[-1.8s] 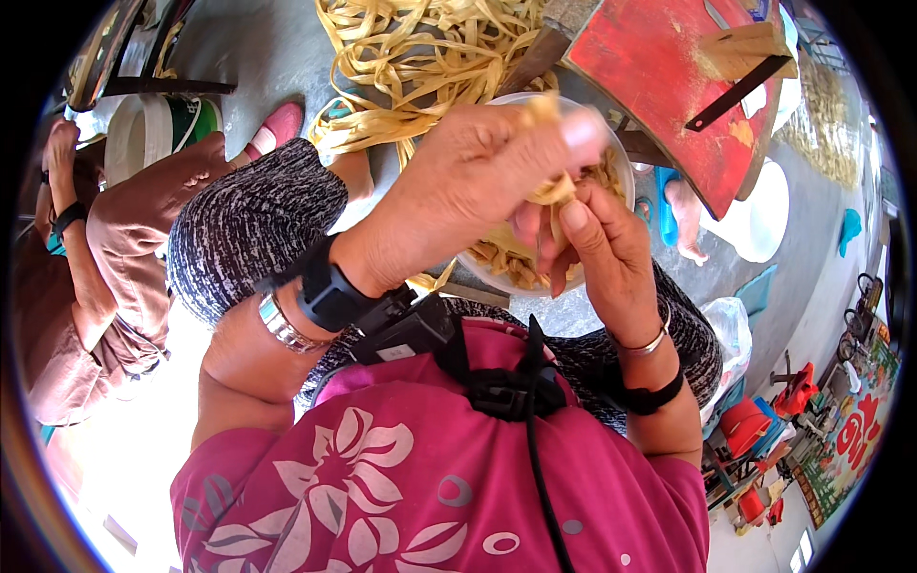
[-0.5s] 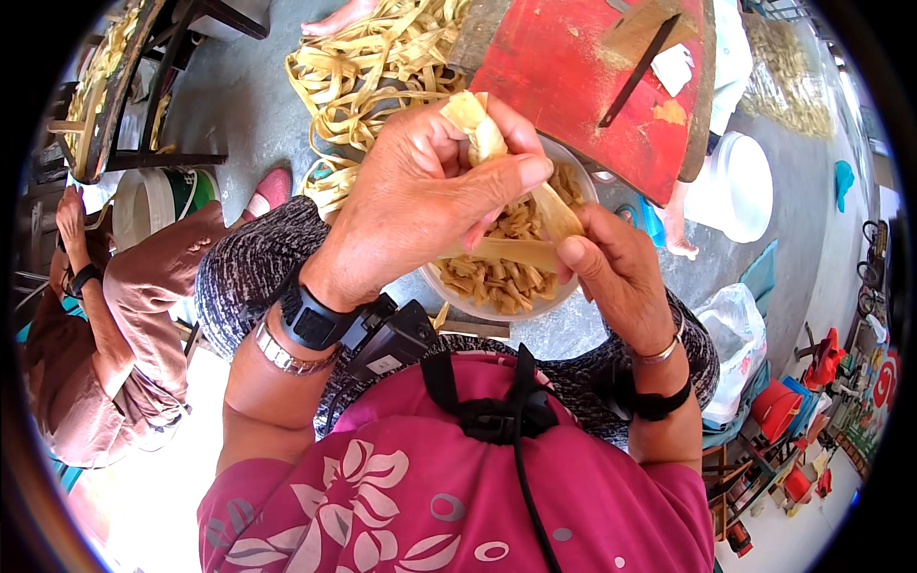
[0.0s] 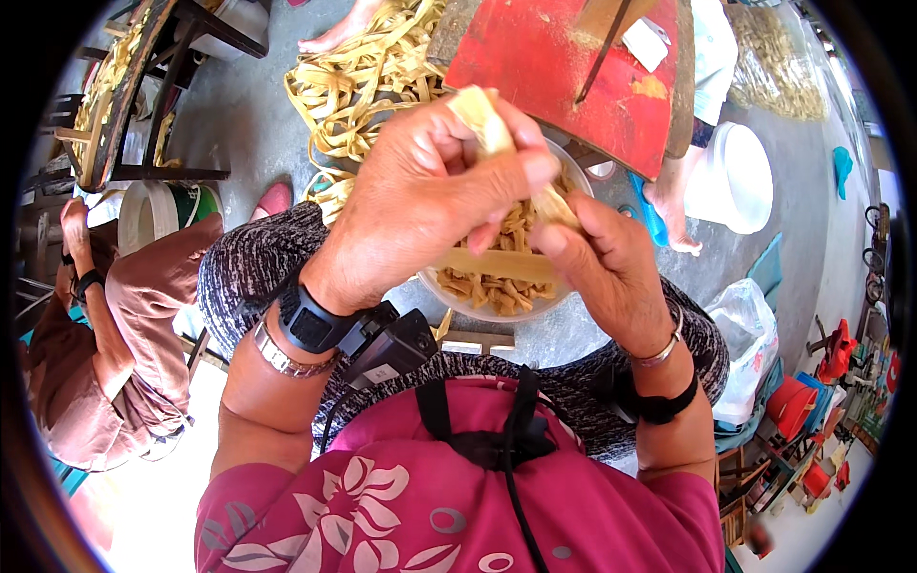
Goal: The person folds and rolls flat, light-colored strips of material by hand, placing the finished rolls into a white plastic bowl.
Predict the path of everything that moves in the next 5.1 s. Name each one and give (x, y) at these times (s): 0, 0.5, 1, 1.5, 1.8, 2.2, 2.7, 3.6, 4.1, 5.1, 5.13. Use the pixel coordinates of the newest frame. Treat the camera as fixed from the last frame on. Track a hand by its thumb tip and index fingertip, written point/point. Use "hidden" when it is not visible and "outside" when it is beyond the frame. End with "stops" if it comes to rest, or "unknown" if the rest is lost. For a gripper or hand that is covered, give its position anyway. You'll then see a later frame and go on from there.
long flat pale yellow strip: (547, 203) (679, 86) (617, 179) (621, 256) (545, 297) (510, 152) (446, 209) (435, 238) (436, 208) (457, 193) (460, 194)
left hand: (538, 159)/(536, 155) (628, 10)/(633, 25) (589, 78)/(576, 80) (534, 171)/(575, 214) (506, 174)/(531, 235) (512, 259)/(478, 301) (443, 229)/(429, 209) (392, 152)/(462, 153) (308, 117)/(410, 150) (413, 139)/(436, 167) (410, 140)/(431, 164)
right hand: (546, 232)/(560, 241) (686, 108)/(674, 139) (669, 110)/(656, 131) (766, 289)/(699, 295) (674, 251)/(622, 270) (526, 170)/(485, 187) (454, 208)/(460, 228) (465, 176)/(450, 161) (547, 183)/(526, 192) (492, 218)/(511, 233) (496, 220)/(516, 234)

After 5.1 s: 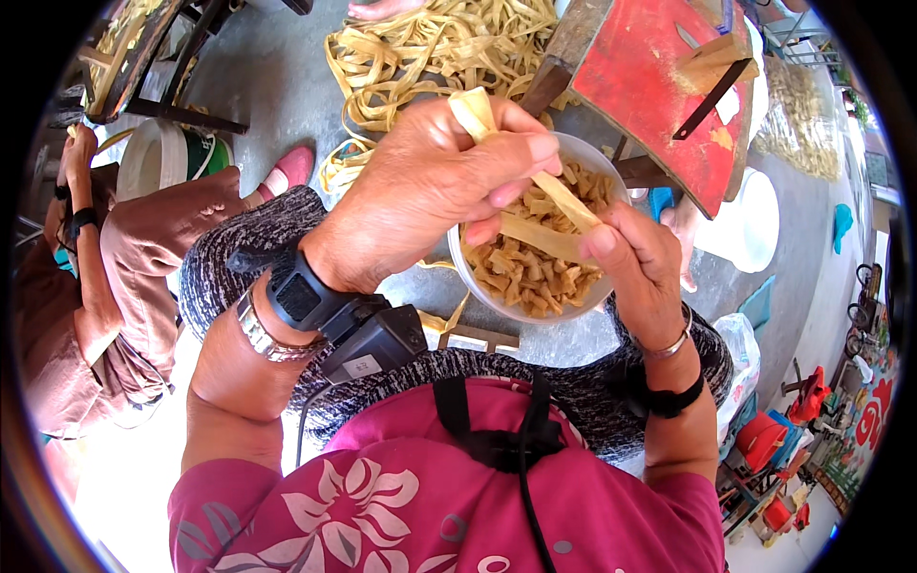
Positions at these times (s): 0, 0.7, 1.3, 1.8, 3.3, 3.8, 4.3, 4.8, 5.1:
long flat pale yellow strip: (566, 201) (729, 123) (702, 234) (605, 233) (607, 266) (600, 282) (571, 232) (542, 191) (578, 211)
left hand: (545, 137)/(549, 165) (713, 74)/(687, 81) (644, 245)/(614, 242) (567, 148)/(620, 162) (597, 261)/(611, 218) (599, 208)/(623, 247) (581, 179)/(570, 232) (593, 205)/(573, 211) (572, 165)/(559, 168)
right hand: (591, 232)/(594, 246) (749, 154)/(732, 176) (829, 252)/(794, 239) (721, 279)/(669, 308) (632, 243)/(600, 200) (692, 234)/(635, 203) (598, 251)/(583, 249) (584, 233)/(568, 236) (620, 237)/(615, 263)

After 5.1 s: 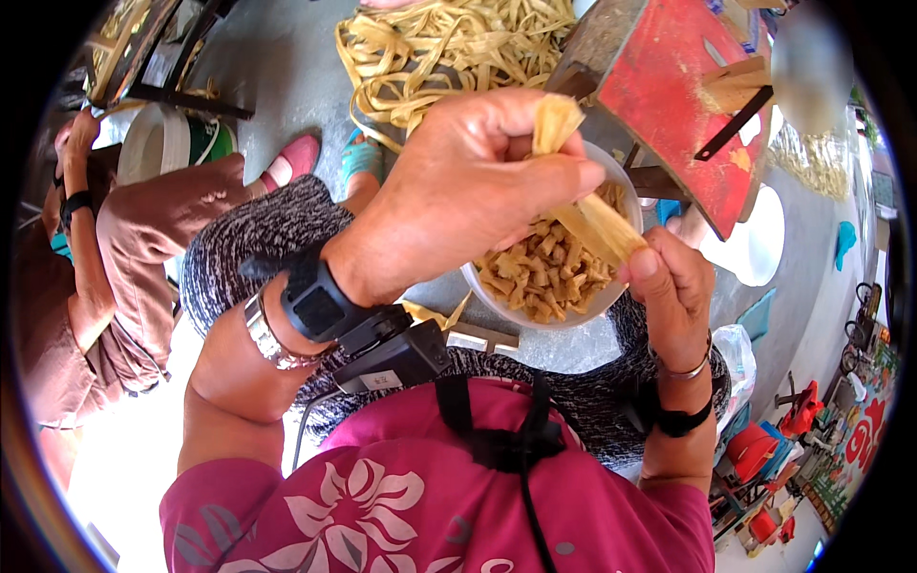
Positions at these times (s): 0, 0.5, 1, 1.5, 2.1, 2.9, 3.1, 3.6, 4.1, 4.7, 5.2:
long flat pale yellow strip: (599, 222) (775, 152) (722, 240) (623, 239) (690, 177) (653, 250) (666, 247) (644, 263) (637, 209) (634, 225) (658, 214)
left hand: (600, 176)/(586, 177) (764, 97)/(754, 115) (662, 204)/(632, 190) (612, 173)/(641, 192) (645, 270)/(631, 268) (689, 205)/(670, 211) (698, 200)/(679, 205) (730, 237)/(707, 224) (646, 99)/(694, 179) (652, 175)/(629, 199) (661, 136)/(633, 145)
right hand: (638, 251)/(629, 275) (790, 185)/(772, 205) (801, 235)/(766, 239) (659, 335)/(635, 320) (687, 184)/(650, 201) (697, 235)/(664, 190) (712, 227)/(682, 160) (720, 227)/(690, 167) (725, 234)/(697, 214) (652, 247)/(657, 246) (675, 260)/(665, 265)

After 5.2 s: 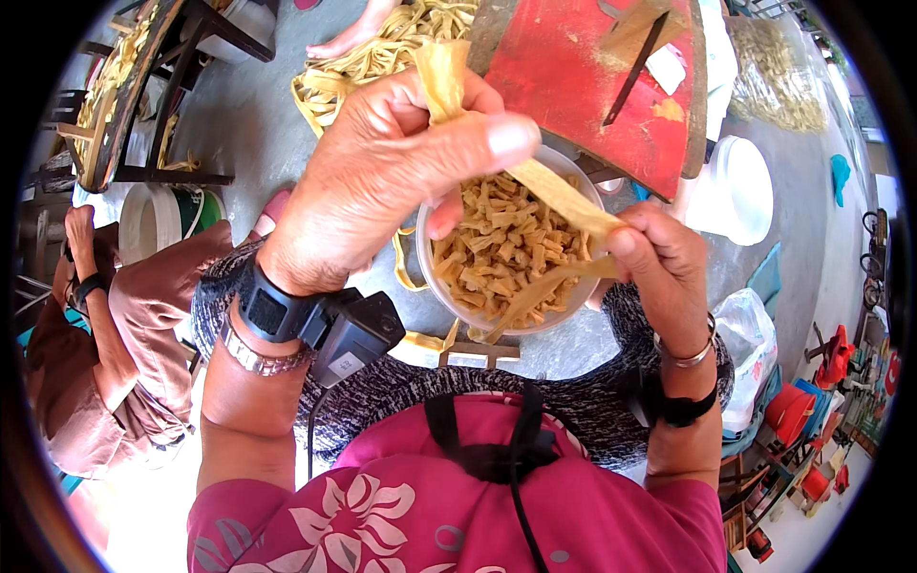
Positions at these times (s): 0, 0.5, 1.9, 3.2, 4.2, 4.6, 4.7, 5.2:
long flat pale yellow strip: (566, 198) (588, 209) (550, 266) (584, 192) (585, 178) (579, 183) (587, 170) (652, 64)
left hand: (515, 122)/(503, 140) (537, 134)/(539, 129) (566, 234)/(566, 266) (599, 174)/(629, 145) (578, 130)/(587, 148) (578, 127)/(568, 141) (566, 97)/(556, 110) (625, 19)/(608, 31)
right hand: (612, 240)/(608, 247) (622, 250)/(632, 278) (468, 370)/(482, 355) (618, 202)/(582, 177) (611, 217)/(610, 218) (596, 226)/(597, 231) (617, 230)/(621, 245) (691, 108)/(694, 127)

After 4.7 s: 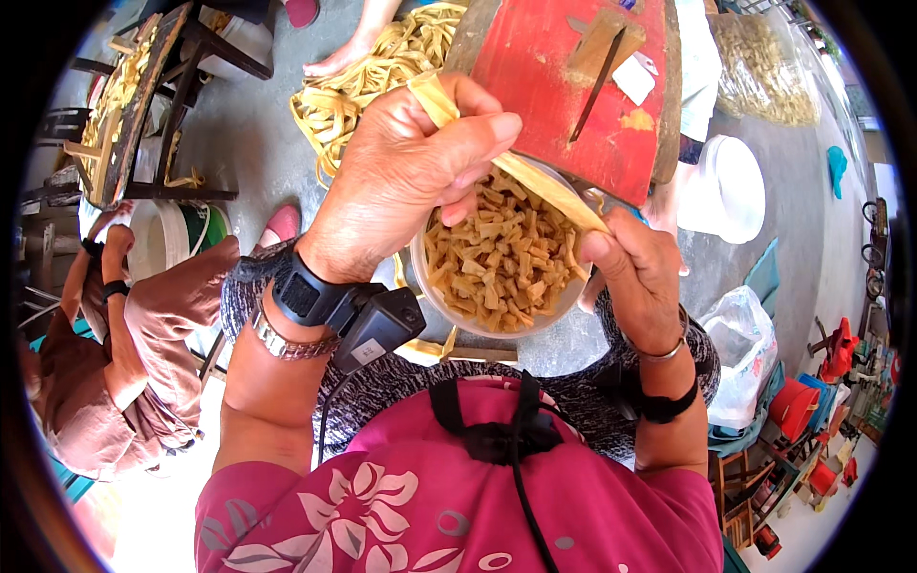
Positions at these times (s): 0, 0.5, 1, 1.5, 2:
long flat pale yellow strip: (547, 186) (613, 78) (490, 303) (528, 259) (535, 228)
left hand: (519, 125)/(513, 136) (582, 38)/(568, 51) (519, 224)/(484, 212) (540, 254)/(535, 267) (514, 235)/(523, 218)
right hand: (582, 238)/(589, 251) (654, 116)/(661, 133) (517, 313)/(539, 302) (459, 364)/(468, 348) (546, 221)/(531, 250)

